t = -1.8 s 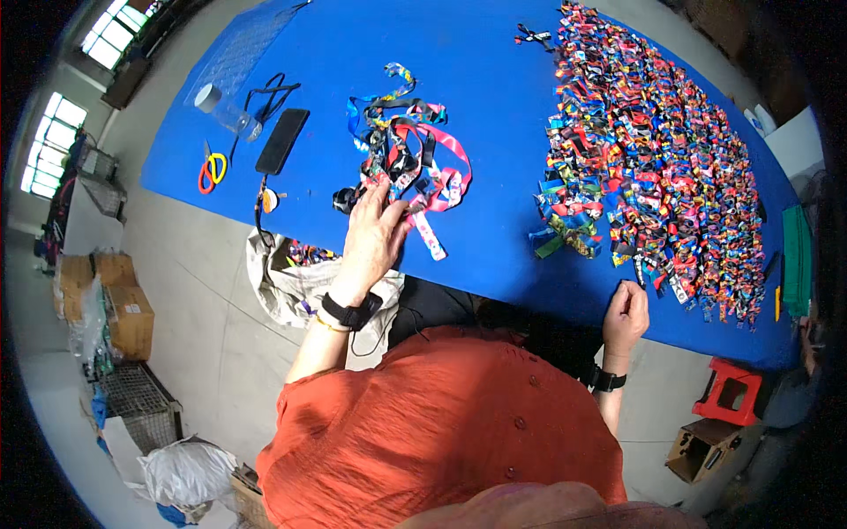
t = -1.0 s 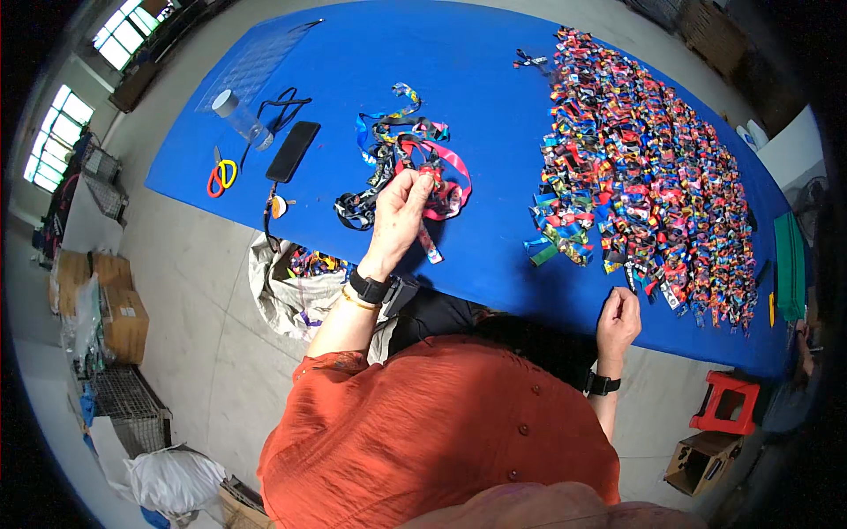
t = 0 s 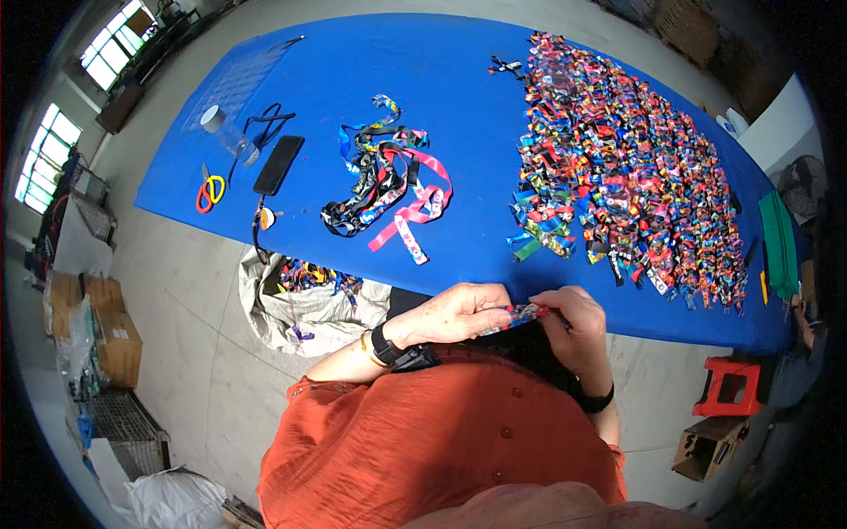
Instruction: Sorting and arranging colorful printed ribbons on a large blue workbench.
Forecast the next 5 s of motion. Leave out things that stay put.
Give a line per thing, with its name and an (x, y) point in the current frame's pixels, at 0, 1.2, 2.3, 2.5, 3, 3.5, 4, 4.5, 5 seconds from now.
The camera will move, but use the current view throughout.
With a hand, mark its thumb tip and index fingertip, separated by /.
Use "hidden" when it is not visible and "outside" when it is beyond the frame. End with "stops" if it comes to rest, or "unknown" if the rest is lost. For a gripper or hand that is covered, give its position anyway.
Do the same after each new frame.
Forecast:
red, green and blue printed ribbon: (521, 315) (555, 310) (608, 303) (607, 298) (589, 262) (580, 250) (554, 258) (545, 260) (546, 267)
left hand: (509, 319)/(502, 326) (549, 315)/(550, 311) (605, 295)/(604, 298) (602, 285)/(603, 283) (573, 268)/(577, 250) (561, 248)/(565, 247) (558, 236)/(562, 237) (545, 242)/(554, 234) (551, 248)/(552, 241)
right hand: (541, 312)/(538, 301) (580, 322)/(587, 317) (629, 318)/(624, 320) (625, 308)/(613, 314) (608, 269)/(593, 269) (601, 256)/(586, 250) (562, 269)/(556, 274) (557, 270)/(552, 276) (549, 279)/(547, 286)

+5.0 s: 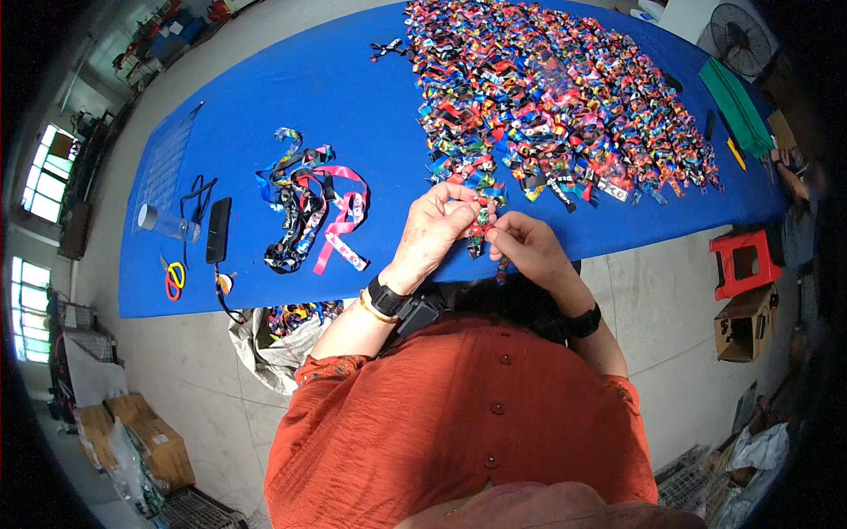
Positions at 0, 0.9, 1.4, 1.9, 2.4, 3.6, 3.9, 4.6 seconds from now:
red, green and blue printed ribbon: (480, 224) (489, 243) (492, 221) (468, 154) (455, 161) (463, 162) stops
left hand: (475, 204)/(476, 196) (487, 222)/(484, 217) (488, 201)/(487, 205) (442, 124)/(446, 132) (414, 124)/(426, 126) (445, 150)/(458, 153) (453, 154)/(459, 159) (461, 157)/(464, 160)
right hand: (490, 233)/(492, 241) (499, 220)/(495, 219) (501, 197)/(494, 206) (499, 181)/(495, 170) (481, 176)/(477, 156) (481, 156)/(479, 138) (480, 157)/(478, 138) (486, 161)/(480, 147)

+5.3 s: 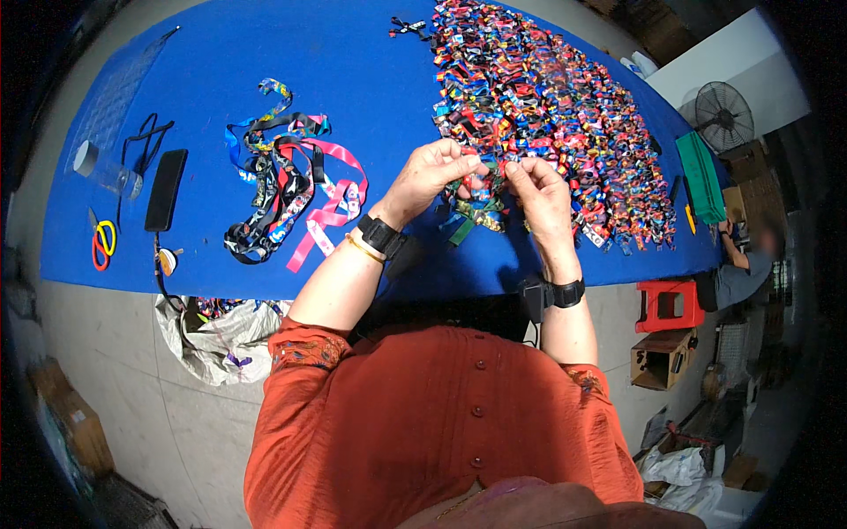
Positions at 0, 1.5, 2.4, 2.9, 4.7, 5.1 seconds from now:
red, green and blue printed ribbon: (487, 172) (485, 170) (484, 180) (482, 201) (506, 306) (487, 299)
left hand: (473, 158)/(474, 165) (468, 154)/(476, 155) (476, 162)/(481, 179) (486, 183)/(483, 181) (513, 304)/(503, 298) (494, 286)/(480, 283)
right hand: (509, 167)/(508, 172) (507, 170)/(508, 172) (491, 182)/(490, 175) (492, 198)/(495, 186) (516, 288)/(500, 282) (494, 283)/(492, 280)

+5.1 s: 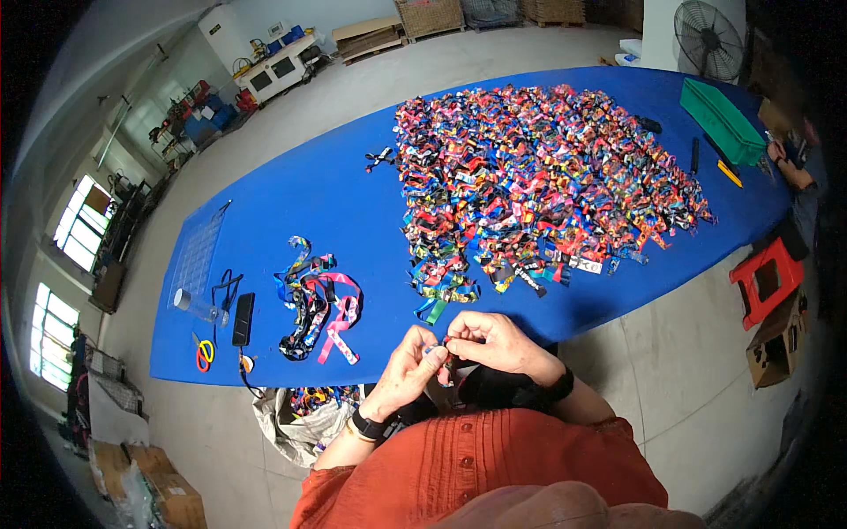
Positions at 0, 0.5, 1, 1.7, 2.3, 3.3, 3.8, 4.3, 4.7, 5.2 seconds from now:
red, green and blue printed ribbon: (446, 362) (431, 372) (401, 369) (405, 362) (416, 362) (437, 345) (433, 335) (422, 348) (431, 360) (428, 355)
left hand: (444, 350)/(437, 350) (423, 358)/(416, 355) (408, 379)/(391, 373) (406, 363)/(392, 364) (407, 369)/(409, 363) (419, 375)/(423, 365) (424, 362)/(417, 356) (394, 350)/(410, 336) (427, 359)/(426, 365) (425, 359)/(422, 364)
right hand: (450, 348)/(452, 345) (439, 372)/(441, 370) (408, 376)/(401, 361) (407, 362)/(406, 351) (417, 344)/(414, 352) (443, 323)/(442, 331) (448, 317)/(447, 319) (439, 328)/(439, 325) (432, 341)/(436, 339) (439, 343)/(441, 344)

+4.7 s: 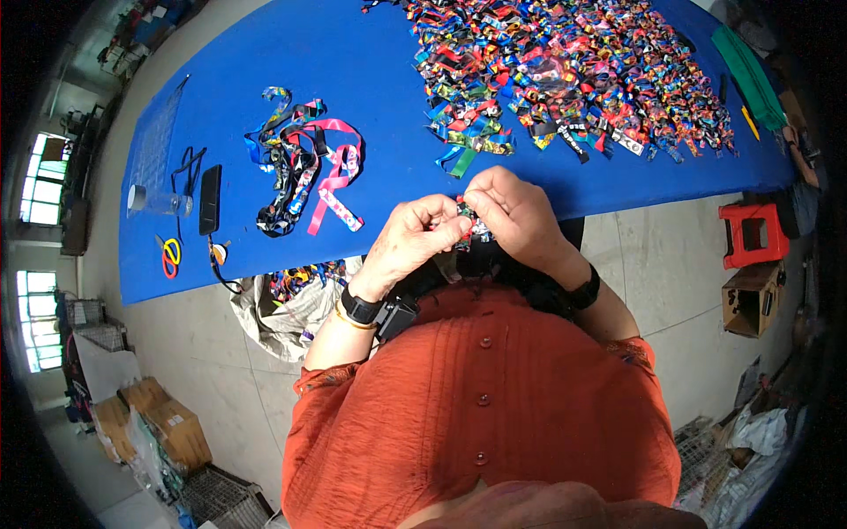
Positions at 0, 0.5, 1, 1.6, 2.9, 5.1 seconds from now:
red, green and blue printed ribbon: (470, 222) (465, 215) (471, 224) (475, 217) (552, 181) (559, 185)
left hand: (465, 220)/(460, 228) (462, 221)/(456, 228) (468, 222)/(466, 229) (469, 226)/(457, 230) (197, 513)/(200, 471) unknown
right hand: (472, 197)/(476, 194) (480, 201)/(481, 202) (478, 208)/(474, 204) (484, 203)/(476, 190) (563, 179)/(567, 193) (574, 185)/(574, 196)

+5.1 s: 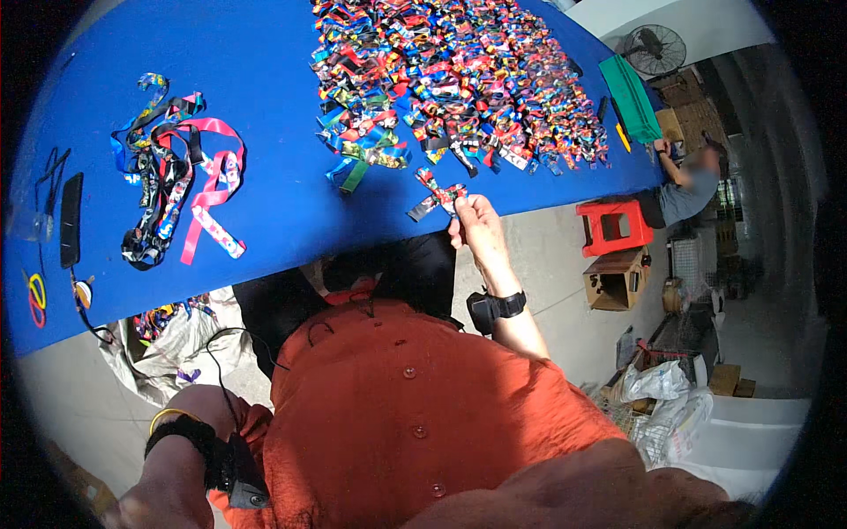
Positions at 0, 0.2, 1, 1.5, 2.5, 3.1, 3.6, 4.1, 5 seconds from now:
right hand: (457, 197)/(455, 208) (454, 197)/(451, 209) (453, 197)/(446, 208) (459, 198)/(465, 192) (444, 186)/(453, 192) (442, 184)/(452, 190) (460, 182)/(463, 182) (449, 189)/(451, 185) (459, 207)/(456, 193)

